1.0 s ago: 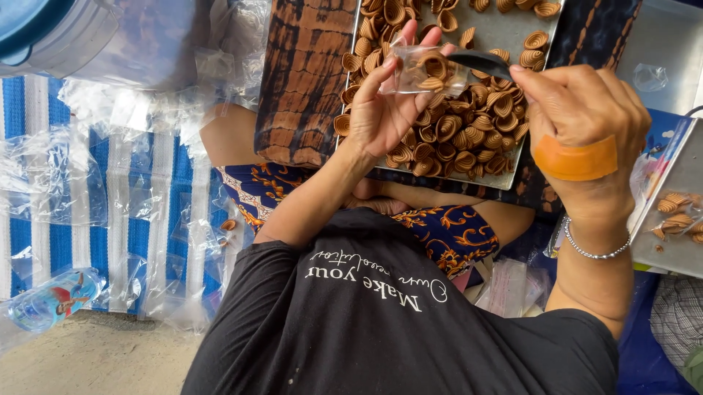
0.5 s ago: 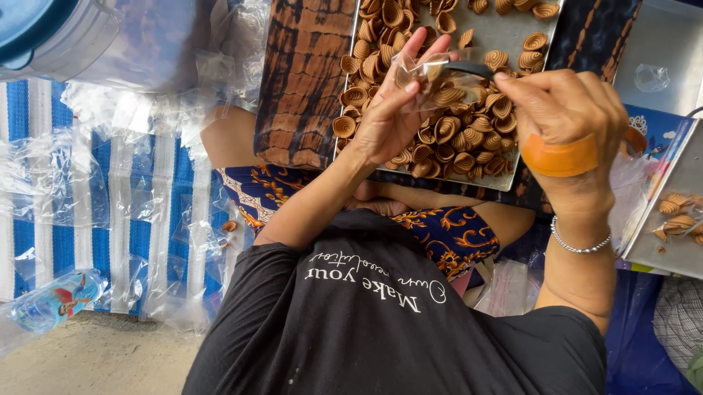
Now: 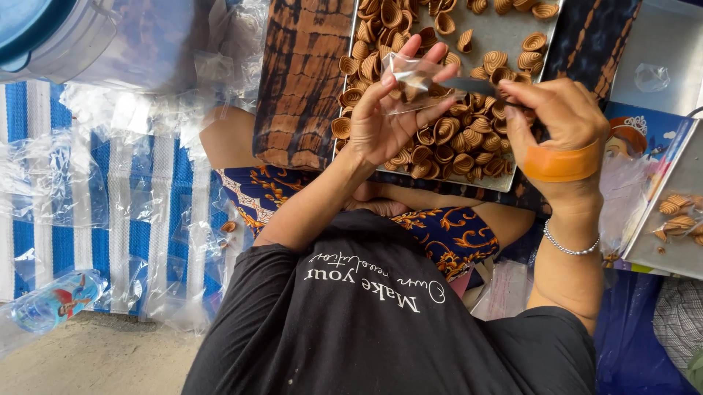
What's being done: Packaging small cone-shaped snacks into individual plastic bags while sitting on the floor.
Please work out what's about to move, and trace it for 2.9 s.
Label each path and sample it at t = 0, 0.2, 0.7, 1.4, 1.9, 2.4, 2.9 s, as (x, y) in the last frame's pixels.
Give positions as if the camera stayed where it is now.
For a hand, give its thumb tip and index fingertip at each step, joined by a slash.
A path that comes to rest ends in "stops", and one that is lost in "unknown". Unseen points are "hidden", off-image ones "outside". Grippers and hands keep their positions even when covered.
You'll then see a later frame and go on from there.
small clear plastic bag of snacks: (415, 83) (425, 91) (438, 106) (438, 89) (386, 65) (389, 68) (381, 71)
black plastic spoon: (475, 86) (495, 87) (483, 78) (457, 77) (491, 36) (493, 47) (462, 64)
left hand: (397, 79)/(418, 38) (408, 89)/(430, 48) (430, 101)/(453, 78) (426, 94)/(436, 55) (358, 62)/(379, 35) (362, 62)/(383, 37) (351, 65)/(374, 39)
right hand: (513, 103)/(506, 86) (475, 99)/(488, 81) (471, 87)/(478, 85) (497, 87)/(492, 82) (513, 49)/(508, 42) (517, 59)/(513, 50) (483, 73)/(477, 65)

